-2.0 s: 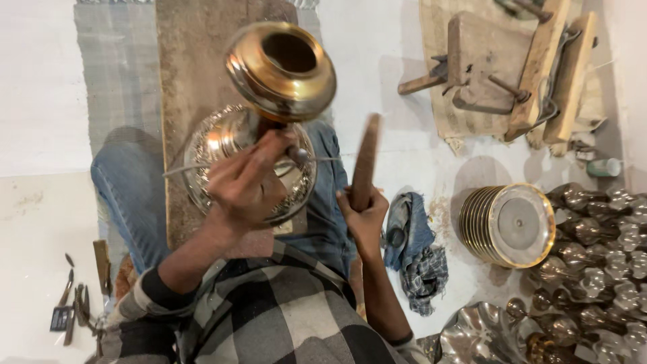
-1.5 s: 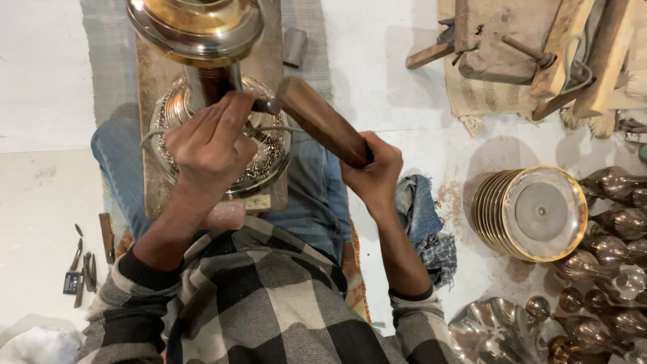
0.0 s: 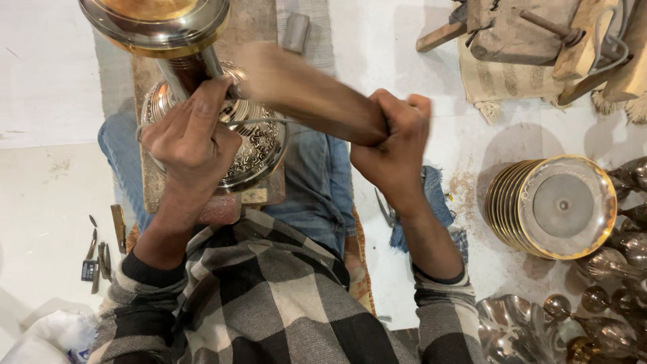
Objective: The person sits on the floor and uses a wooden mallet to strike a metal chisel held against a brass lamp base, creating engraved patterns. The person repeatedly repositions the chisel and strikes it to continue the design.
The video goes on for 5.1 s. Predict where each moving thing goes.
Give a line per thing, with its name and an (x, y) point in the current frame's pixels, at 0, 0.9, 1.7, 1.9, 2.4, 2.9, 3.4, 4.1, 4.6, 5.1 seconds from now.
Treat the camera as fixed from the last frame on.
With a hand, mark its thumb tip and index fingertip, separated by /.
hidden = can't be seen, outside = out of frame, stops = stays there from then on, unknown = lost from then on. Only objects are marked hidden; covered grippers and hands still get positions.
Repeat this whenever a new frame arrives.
wooden mallet stick: (321, 99) (320, 101) (393, 107) (333, 104) (433, 109) (349, 120) (359, 125) (343, 120) (423, 136) (346, 123)
small metal chisel: (233, 93) (235, 93) (244, 87) (230, 91) (236, 105) (247, 104) (250, 104) (256, 105) (260, 100) (242, 113)
left hand: (202, 101)/(217, 75) (199, 107)/(221, 76) (207, 97)/(228, 68) (197, 106)/(216, 75) (199, 113)/(219, 86) (206, 110)/(224, 87) (213, 111)/(231, 87) (219, 98)/(240, 86) (219, 97)/(242, 86) (212, 100)/(229, 89)
right hand: (358, 136)/(368, 121) (358, 140)/(367, 127) (357, 131)/(368, 129) (369, 147)/(373, 141) (356, 134)/(371, 128) (373, 145)/(379, 130) (365, 148)/(375, 137) (367, 143)/(376, 139) (361, 134)/(371, 145) (367, 158)/(374, 152)

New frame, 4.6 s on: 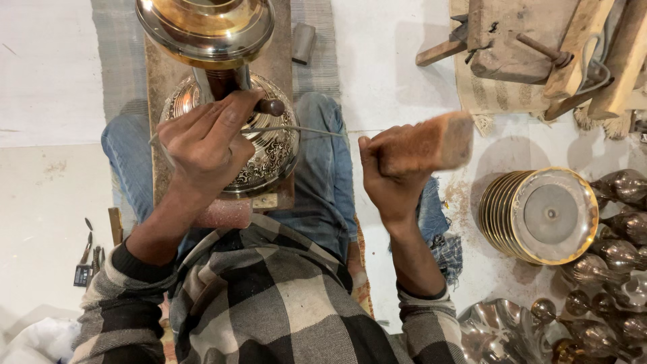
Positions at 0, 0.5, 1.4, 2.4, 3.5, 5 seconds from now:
wooden mallet stick: (425, 146) (348, 131) (353, 123) (379, 137) (411, 159) (287, 93)
small metal chisel: (268, 106) (249, 119) (279, 109) (296, 115) (240, 83) hidden
left hand: (228, 102)/(251, 92) (219, 105)/(238, 95) (248, 106)/(271, 100) (265, 104)/(284, 101) (247, 89)/(250, 76) (267, 110)/(292, 97)
right hand: (365, 143)/(375, 153) (368, 165)/(375, 160) (389, 152)/(399, 138) (386, 154)/(398, 155) (359, 167)/(369, 172) (381, 168)/(385, 135)

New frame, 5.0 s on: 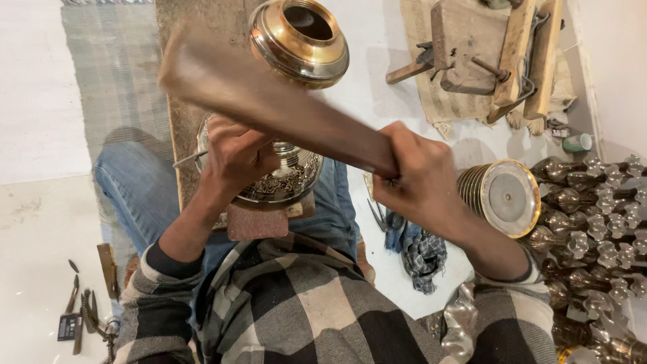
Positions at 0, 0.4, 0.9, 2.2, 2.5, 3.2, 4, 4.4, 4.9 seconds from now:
wooden mallet stick: (288, 111) (300, 107) (334, 103) (316, 108) (339, 102) (336, 87) (330, 119) (326, 119) (357, 123)
left hand: (266, 129)/(293, 115) (266, 128)/(295, 113) (269, 131)/(294, 120) (280, 115)/(308, 110) (271, 114)/(300, 106) (286, 116)/(315, 110) (296, 115)/(313, 113) (295, 112)/(320, 112) (300, 115)/(309, 122)
right hand: (380, 172)/(382, 142) (383, 169)/(387, 143) (379, 168)/(387, 147) (392, 161)/(396, 142) (357, 177)/(371, 161) (390, 148)/(400, 123) (400, 155)/(400, 128) (411, 149)/(407, 127) (406, 153)/(414, 133)

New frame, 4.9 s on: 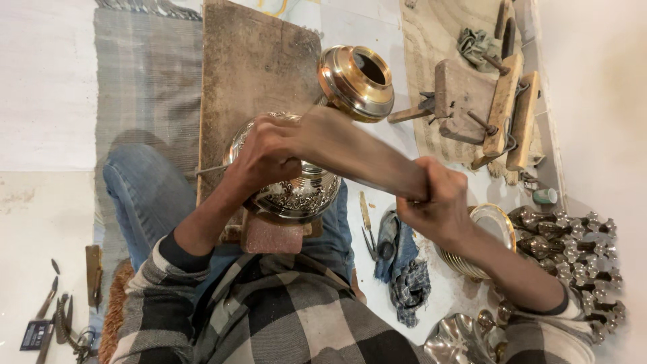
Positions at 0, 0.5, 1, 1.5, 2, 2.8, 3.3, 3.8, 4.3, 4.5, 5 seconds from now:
wooden mallet stick: (362, 154) (375, 141) (440, 138) (330, 122) (324, 124) (324, 121) (320, 135) (322, 136) (362, 122) (337, 131) (350, 118)
small metal chisel: hidden (340, 148) (330, 128) hidden hidden hidden hidden hidden (343, 151) hidden hidden
left hand: (311, 139)/(319, 146) (311, 134)/(346, 132) (318, 124)/(344, 116) (318, 137)/(325, 132) (311, 138)/(322, 133) (316, 145)/(327, 131) (315, 142)/(319, 134) (314, 138)/(318, 143) (322, 141)/(344, 135) (321, 129)/(338, 126) (324, 135)/(344, 123)
right hand: (405, 187)/(414, 169) (407, 184)/(416, 163) (359, 221)/(376, 200) (384, 189)/(396, 161) (398, 179)/(403, 147) (397, 178)/(403, 147) (408, 186)/(403, 152) (406, 180)/(404, 152) (410, 186)/(419, 157) (413, 193)/(413, 162) (398, 181)/(406, 157)

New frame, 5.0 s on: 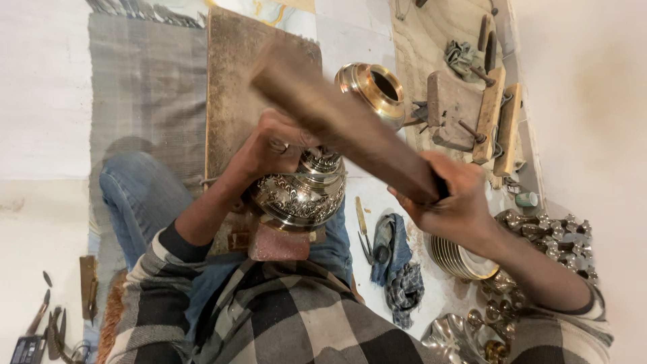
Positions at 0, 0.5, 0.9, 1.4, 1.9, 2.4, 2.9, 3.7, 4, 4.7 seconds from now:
wooden mallet stick: (349, 126) (328, 129) (337, 119) (333, 136) (333, 142) (354, 133) (341, 128) (365, 185) (346, 181) (322, 168)
small metal chisel: hidden hidden hidden hidden hidden hidden hidden (283, 125) (306, 151) (300, 136)
left hand: (323, 143)/(344, 131) (331, 144)/(337, 130) (327, 139)/(338, 138) (327, 137)/(334, 122) (320, 141)/(326, 134) (328, 143)/(332, 129) (326, 150)/(343, 131) (293, 150)/(299, 130) (284, 148)/(308, 134) (266, 141)/(293, 123)
right hand: (396, 187)/(404, 164) (409, 181)/(413, 154) (412, 178)/(418, 152) (421, 190)/(418, 161) (417, 182)/(420, 159) (412, 183)/(420, 162) (406, 181)/(413, 157) (348, 229)/(333, 200) (323, 218)/(319, 202) (329, 210)/(347, 177)

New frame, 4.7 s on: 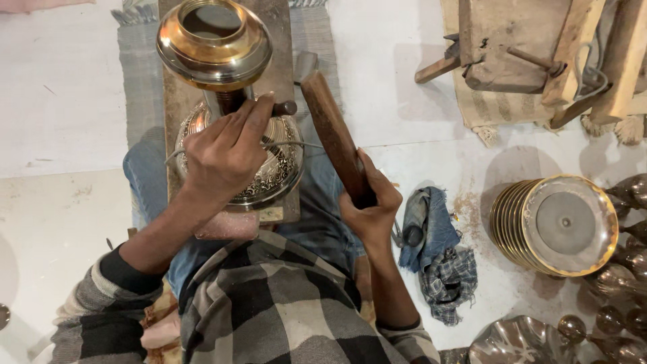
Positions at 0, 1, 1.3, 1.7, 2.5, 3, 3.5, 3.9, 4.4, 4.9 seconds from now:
wooden mallet stick: (337, 140) (333, 146) (379, 162) (379, 169) (383, 169) (393, 175) (376, 164) (376, 169) (424, 186) (387, 173)
small metal chisel: (282, 108) (272, 116) (274, 121) (283, 123) (311, 127) (320, 129) (324, 129) (322, 134) (328, 139) (327, 137)
left hand: (249, 118)/(265, 95) (243, 119)/(259, 100) (243, 120)/(259, 101) (269, 119)/(268, 109) (292, 123)/(300, 111) (304, 131)/(310, 114) (307, 131)/(315, 120) (310, 136)/(314, 124) (298, 122)/(317, 120) (311, 125)/(324, 122)
right hand: (350, 186)/(364, 147) (367, 200)/(379, 166) (366, 203)/(380, 171) (371, 205)/(383, 171) (391, 204)/(403, 173) (398, 200)/(415, 171) (405, 200)/(417, 173) (408, 204)/(421, 180) (416, 203)/(432, 178) (422, 204)/(430, 181)

